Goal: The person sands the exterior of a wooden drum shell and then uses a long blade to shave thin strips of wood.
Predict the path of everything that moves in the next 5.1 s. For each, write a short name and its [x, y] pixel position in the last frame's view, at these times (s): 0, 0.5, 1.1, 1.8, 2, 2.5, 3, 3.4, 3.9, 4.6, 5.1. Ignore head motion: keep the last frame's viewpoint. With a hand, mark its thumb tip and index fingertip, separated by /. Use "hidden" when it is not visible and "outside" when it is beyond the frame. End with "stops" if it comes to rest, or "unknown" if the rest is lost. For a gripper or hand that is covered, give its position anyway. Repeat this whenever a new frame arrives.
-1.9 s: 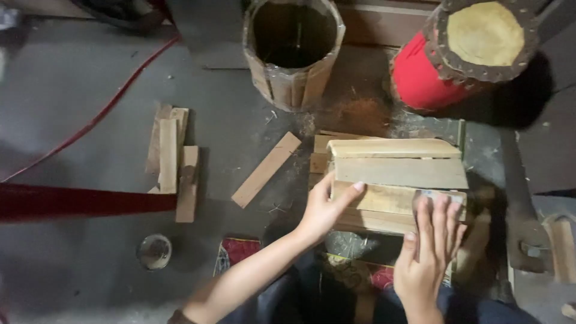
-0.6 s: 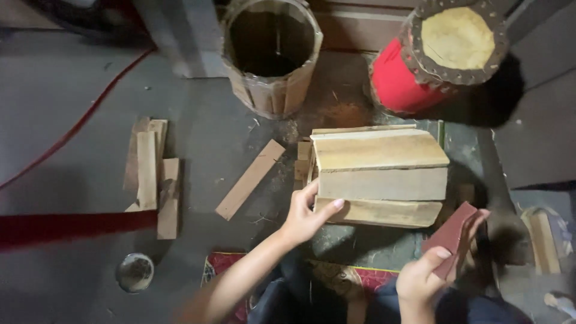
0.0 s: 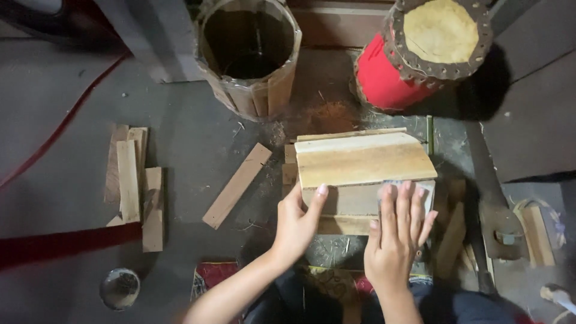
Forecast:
pale wooden slat drum shell: [365, 180] [367, 183] [367, 186] [367, 183] [365, 181] [352, 187] [362, 183] stops
piece of red sandpaper: [401, 200] [385, 211] [383, 211] [381, 202] [379, 217] [360, 221] [370, 212] [408, 242] [453, 211] [429, 215] [418, 176]
left hand: [322, 190]/[322, 185] [325, 190]/[322, 192] [325, 189]/[323, 189] [325, 185]/[322, 188] [325, 185]/[325, 183] [313, 194]/[311, 189] [317, 190]/[316, 186] [318, 190]/[317, 187] [321, 192]/[318, 194] [328, 191]/[322, 195] [323, 197]/[321, 189]
right hand: [374, 220]/[384, 189] [353, 232]/[361, 203] [349, 232]/[360, 201] [352, 217]/[364, 187] [348, 237]/[358, 207] [332, 242]/[339, 213] [339, 231]/[352, 201] [413, 257]/[439, 230] [462, 223]/[469, 195] [419, 220]/[425, 200] [380, 186]/[389, 151]

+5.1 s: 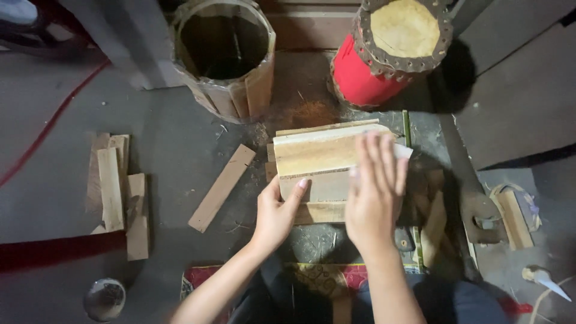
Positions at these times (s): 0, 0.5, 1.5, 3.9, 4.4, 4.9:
piece of red sandpaper: [389, 157] [357, 176] [349, 152] stops
right hand: [355, 170]/[361, 135] [320, 202]/[321, 158] [314, 165]/[319, 127] [314, 183]/[320, 144] [315, 182]/[321, 144] [311, 183]/[317, 149]

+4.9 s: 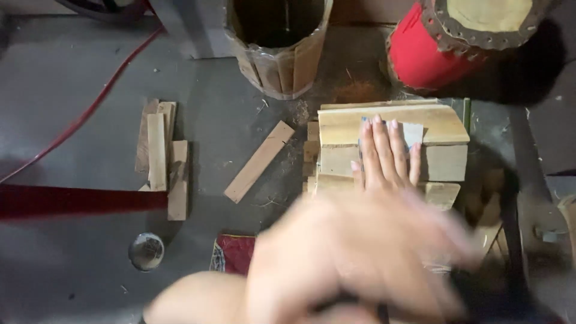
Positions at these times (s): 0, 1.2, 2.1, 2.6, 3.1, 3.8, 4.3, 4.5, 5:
piece of red sandpaper: [400, 137] [401, 141] [413, 144] [399, 156] [402, 145] [410, 141] [400, 150] [398, 136] [396, 138]
right hand: [352, 164]/[364, 128] [352, 160]/[361, 126] [371, 168]/[378, 132] [359, 174]/[364, 141] [359, 168]/[364, 134] [364, 165]/[372, 126] [361, 175]/[364, 134] [354, 146]/[359, 111] [351, 151]/[355, 116]

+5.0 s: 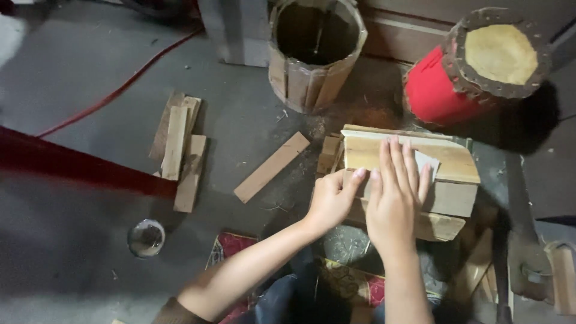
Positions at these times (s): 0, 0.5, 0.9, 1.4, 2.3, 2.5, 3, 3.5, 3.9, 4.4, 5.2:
pale wooden slat drum shell: [409, 182] [411, 183] [407, 179] [405, 187] [399, 179] [399, 179] [394, 178] [391, 181] [393, 182] [401, 182] [414, 165]
piece of red sandpaper: [417, 167] [418, 174] [426, 170] [419, 190] [518, 196] [485, 226] [446, 242] [446, 243] [447, 244] [465, 245] [497, 202]
left hand: [366, 170]/[350, 200] [364, 173]/[353, 197] [360, 173]/[355, 198] [362, 174]/[351, 204] [355, 171]/[345, 196] [352, 170]/[346, 180] [348, 167]/[346, 181] [356, 192]/[354, 186] [355, 193]/[353, 183] [346, 186]/[346, 190] [351, 164]/[354, 173]
right hand: [373, 172]/[381, 142] [375, 184]/[384, 151] [377, 176]/[389, 147] [376, 198]/[382, 169] [519, 202]/[533, 177] [504, 220]/[500, 196] [444, 228]/[431, 216] [442, 230]/[428, 218] [446, 230]/[431, 215] [483, 227]/[467, 220] [514, 183]/[494, 169]

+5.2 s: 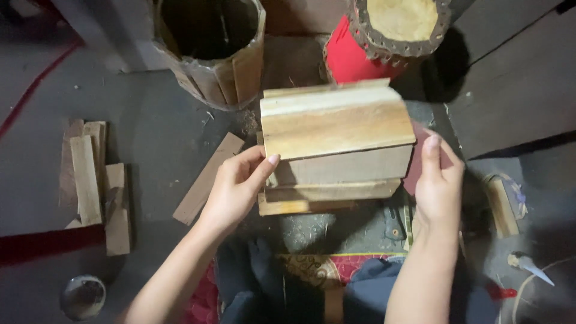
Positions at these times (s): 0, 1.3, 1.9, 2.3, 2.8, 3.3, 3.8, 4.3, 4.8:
pale wooden slat drum shell: [337, 142] [337, 175] stops
piece of red sandpaper: [419, 160] [381, 189] [363, 190] [357, 196] [354, 192] [352, 201] [353, 192] stops
left hand: [273, 158]/[282, 164] [299, 211]/[274, 177] [293, 209]/[283, 183] [292, 209]/[285, 189] [291, 209]/[292, 203] [294, 215]/[292, 200] [293, 210]/[291, 201] stops
right hand: [429, 138]/[411, 127] [350, 212]/[354, 185] [325, 212]/[331, 184] [321, 221]/[325, 191] [318, 216]/[324, 186] [318, 225]/[322, 197] [319, 216]/[322, 188] [318, 212]/[324, 183] [316, 215]/[319, 186]

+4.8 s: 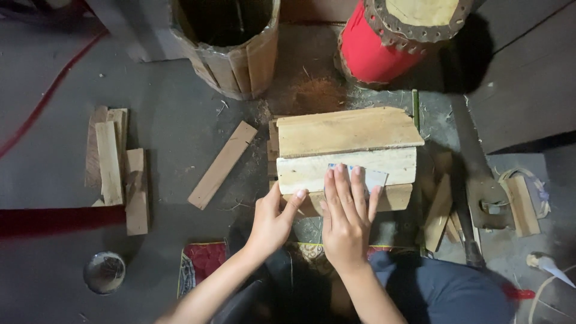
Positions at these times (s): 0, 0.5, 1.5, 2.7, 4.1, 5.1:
piece of red sandpaper: [359, 180] [357, 177] [358, 177] [355, 192] [437, 200] [421, 171]
left hand: [301, 194]/[299, 188] [301, 194]/[299, 186] [303, 195]/[301, 187] [302, 193]/[300, 187] [299, 206]/[295, 179] [287, 178]/[296, 177]
right hand: [324, 202]/[327, 173] [322, 199]/[325, 169] [324, 200]/[326, 170] [321, 209]/[327, 183] [452, 222]/[484, 190] [416, 189]/[420, 161]

